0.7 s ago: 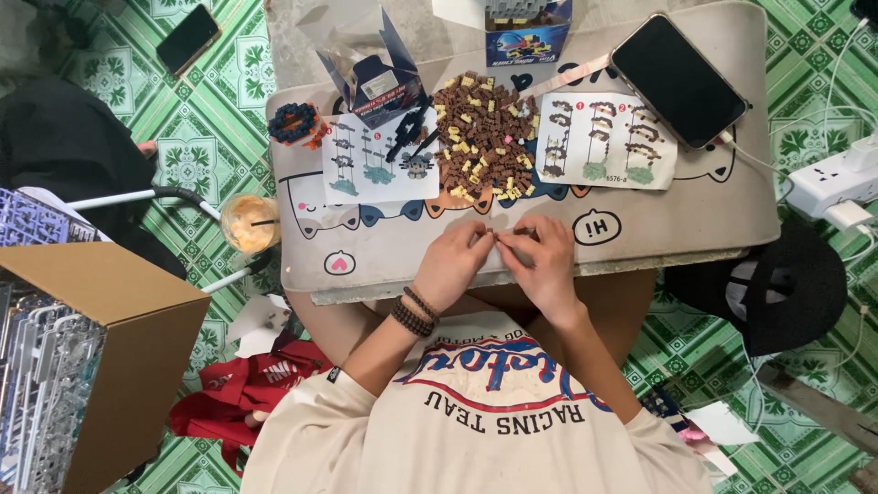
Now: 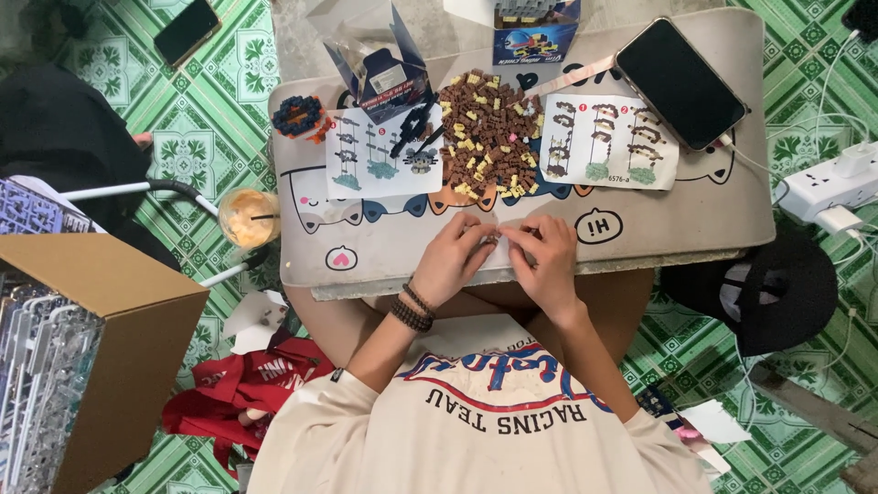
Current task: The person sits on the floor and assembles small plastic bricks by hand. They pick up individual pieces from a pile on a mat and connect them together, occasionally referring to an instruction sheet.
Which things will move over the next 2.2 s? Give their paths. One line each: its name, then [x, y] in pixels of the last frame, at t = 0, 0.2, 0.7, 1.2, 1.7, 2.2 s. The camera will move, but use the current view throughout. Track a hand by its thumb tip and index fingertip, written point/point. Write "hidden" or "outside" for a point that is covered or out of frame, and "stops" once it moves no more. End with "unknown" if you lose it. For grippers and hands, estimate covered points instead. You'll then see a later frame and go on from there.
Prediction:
small brown brick assembly: [492, 235] [487, 237] [471, 233] [459, 235] hidden hidden
left hand: [490, 244]/[493, 229] [493, 244]/[483, 231] [476, 241]/[469, 230] [463, 243]/[456, 231] [466, 243]/[462, 232] [477, 254]/[481, 241]
right hand: [512, 239]/[502, 233] [511, 236]/[503, 229] [517, 237]/[508, 231] [450, 187]/[456, 175] [454, 203]/[452, 193] [504, 237]/[500, 229]

